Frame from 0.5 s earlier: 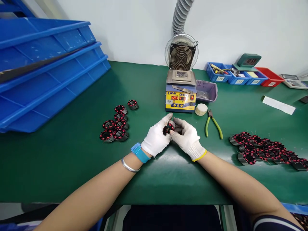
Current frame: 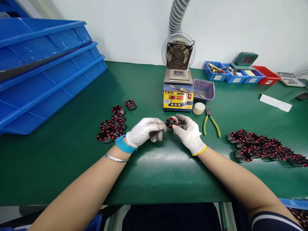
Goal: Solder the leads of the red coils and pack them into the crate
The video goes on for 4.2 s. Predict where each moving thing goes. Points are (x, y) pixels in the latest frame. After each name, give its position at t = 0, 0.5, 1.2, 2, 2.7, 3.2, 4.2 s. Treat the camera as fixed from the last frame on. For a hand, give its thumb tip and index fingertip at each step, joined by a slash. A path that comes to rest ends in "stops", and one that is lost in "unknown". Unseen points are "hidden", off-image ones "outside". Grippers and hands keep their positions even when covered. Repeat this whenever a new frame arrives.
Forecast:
red wire coil on black ring core: (172, 122) (171, 123) (173, 122) (186, 57) (179, 61) (164, 85) (185, 60)
left hand: (163, 126)/(163, 130) (154, 115)/(154, 123) (167, 123)/(165, 127) (167, 119)/(166, 123) (168, 123)/(169, 124) (163, 116)/(160, 107) (168, 123)/(167, 113)
right hand: (172, 126)/(174, 116) (172, 126)/(175, 118) (172, 126)/(177, 117) (185, 65)/(188, 54) (178, 70)/(180, 60) (163, 86)/(168, 74) (181, 63)/(185, 60)

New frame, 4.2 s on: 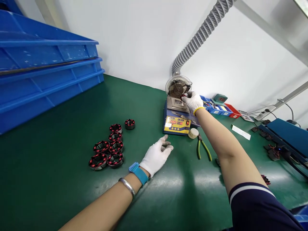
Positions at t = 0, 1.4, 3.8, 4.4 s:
red wire coil on black ring core: (186, 96) (183, 97) (214, 163) (215, 164)
red wire coil on black ring core: (130, 124) (130, 124) hidden (138, 131)
left hand: (171, 147)/(168, 136) (172, 148)/(169, 138) (151, 135)/(144, 123) (142, 135)/(137, 132)
right hand: (183, 97)/(186, 95) (180, 99)/(184, 96) (217, 159)/(214, 160) (162, 162)/(162, 147)

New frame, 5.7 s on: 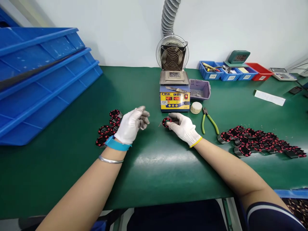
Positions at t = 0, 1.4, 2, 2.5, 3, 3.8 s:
red wire coil on black ring core: (167, 122) (177, 100) (177, 54) (177, 57) (149, 105) (178, 65)
left hand: (145, 110)/(150, 116) (156, 113)/(161, 119) (164, 118)/(165, 120) (165, 119)/(166, 119) (159, 117)/(152, 106) (167, 122)/(158, 109)
right hand: (167, 123)/(168, 115) (176, 100)/(179, 94) (177, 64)/(180, 58) (176, 62)/(178, 56) (147, 106)/(151, 96) (177, 69)/(181, 64)

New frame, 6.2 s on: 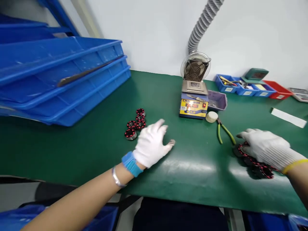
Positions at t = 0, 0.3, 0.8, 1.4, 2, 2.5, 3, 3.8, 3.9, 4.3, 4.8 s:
red wire coil on black ring core: (149, 138) (155, 139) (179, 126) (181, 125) (186, 122) (191, 117) (206, 70) (207, 68) (203, 77) (178, 111) (195, 94)
left hand: (171, 138)/(166, 126) (158, 137)/(156, 135) (185, 129)/(178, 125) (181, 129)/(182, 120) (182, 120)/(179, 126) (173, 111)/(175, 121) (186, 121)/(184, 123) (186, 121)/(184, 120) (185, 120)/(183, 116) (178, 118)/(175, 109) (184, 121)/(180, 112)
right hand: (237, 146)/(234, 138) (181, 147)/(178, 136) (186, 129)/(186, 123) (184, 127)/(186, 118) (186, 125)/(188, 117) (193, 117)/(195, 111) (204, 74)/(206, 72) (203, 74)/(206, 73) (200, 78)/(203, 77) (178, 111)/(178, 109) (192, 96)/(193, 90)

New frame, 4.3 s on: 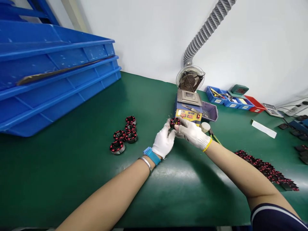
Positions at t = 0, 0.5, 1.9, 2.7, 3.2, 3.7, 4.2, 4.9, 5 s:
red wire coil on black ring core: (175, 123) (191, 106) (198, 89) (224, 156) stops
red wire coil on black ring core: (130, 121) (130, 121) (130, 121) (147, 125) (156, 128) (174, 142) (176, 139) (181, 136) (182, 136)
left hand: (174, 130)/(171, 119) (180, 133)/(176, 122) (181, 134)/(178, 125) (151, 119)/(142, 113) (162, 131)/(157, 128) (181, 148)/(176, 141) (180, 143)/(182, 131) (172, 132)/(169, 137) (177, 132)/(173, 138)
right hand: (175, 124)/(174, 120) (189, 108)/(190, 102) (197, 93)/(198, 86) (226, 153)/(222, 149) (173, 152)/(171, 141) (182, 143)/(178, 139) (180, 140)/(179, 131) (183, 139)/(185, 129) (183, 140)/(185, 129)

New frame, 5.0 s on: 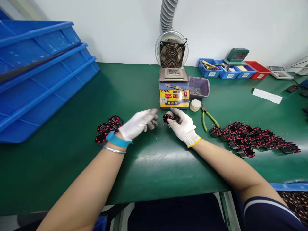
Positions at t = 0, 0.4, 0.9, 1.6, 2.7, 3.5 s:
red wire coil on black ring core: (168, 117) (171, 115) (173, 111) (176, 51) (152, 100) hidden
left hand: (157, 113)/(157, 120) (157, 110)/(156, 119) (149, 105)/(153, 113) (168, 116)/(169, 118) (160, 111)/(155, 101) (166, 114)/(162, 104)
right hand: (168, 120)/(170, 109) (171, 117)/(173, 107) (172, 112)/(175, 102) (178, 62)/(177, 55) (154, 99)/(160, 88) unknown

